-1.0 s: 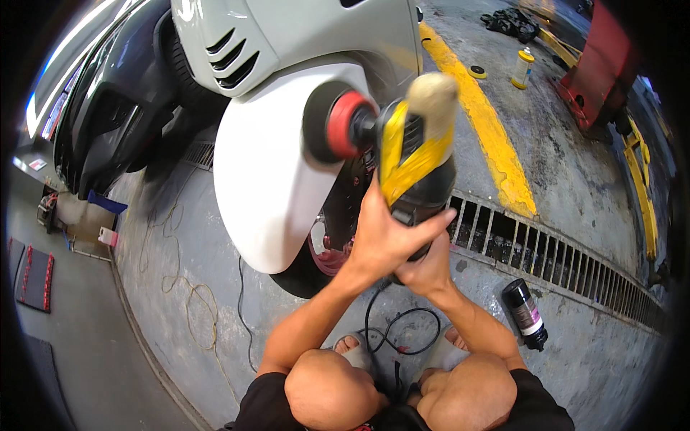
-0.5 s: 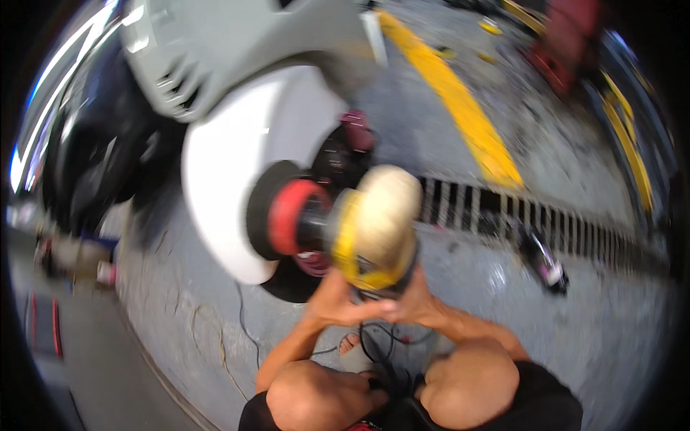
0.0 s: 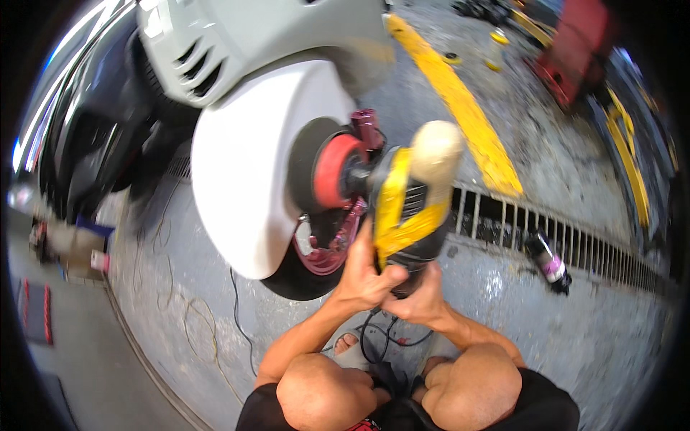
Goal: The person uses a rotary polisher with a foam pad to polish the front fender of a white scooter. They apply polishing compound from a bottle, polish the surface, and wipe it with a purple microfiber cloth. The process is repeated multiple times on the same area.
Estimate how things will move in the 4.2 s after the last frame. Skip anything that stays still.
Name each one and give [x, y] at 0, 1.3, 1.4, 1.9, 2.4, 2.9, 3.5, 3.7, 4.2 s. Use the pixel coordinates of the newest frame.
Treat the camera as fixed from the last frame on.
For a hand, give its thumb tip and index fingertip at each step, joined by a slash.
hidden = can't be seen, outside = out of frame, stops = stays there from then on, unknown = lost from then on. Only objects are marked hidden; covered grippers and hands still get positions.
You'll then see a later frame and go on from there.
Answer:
black rotary polisher with yellow tape: [408, 207] [323, 146] [318, 148] [275, 250] [272, 133] [304, 84] [270, 149] [294, 117] [329, 62]
left hand: [408, 275]/[393, 205] [277, 209]/[314, 222] [119, 215]/[159, 180] [154, 165]/[159, 159] [162, 64]/[175, 64] [212, 16]/[214, 22] [157, 69]/[163, 76] [174, 47]/[181, 49] [216, 7]/[223, 11]
right hand: [373, 292]/[386, 245] [386, 241]/[377, 156] [382, 245]/[374, 160] [379, 294]/[355, 215] [377, 213]/[354, 124] [387, 159]/[381, 85] [429, 261]/[356, 126] [452, 209]/[370, 96] [469, 130]/[396, 51]

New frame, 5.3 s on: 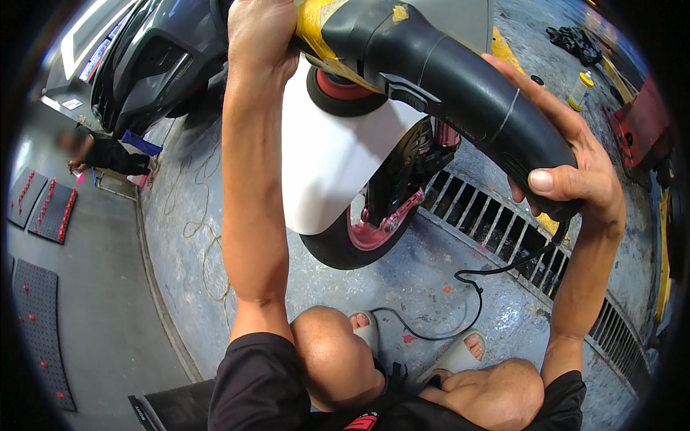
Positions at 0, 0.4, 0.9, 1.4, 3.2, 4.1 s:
black rotary polisher with yellow tape: [418, 62] [398, 82] [358, 147] [328, 222] [316, 246] [391, 146]
left hand: outside outside [236, 44]/[244, 41] [204, 121]/[211, 116] [197, 153]/[203, 147] [251, 21]/[267, 24]
right hand: [542, 186]/[488, 70] [526, 213]/[477, 83] [487, 290]/[446, 143] [446, 326]/[407, 218] [437, 347]/[402, 240] [486, 276]/[461, 149]

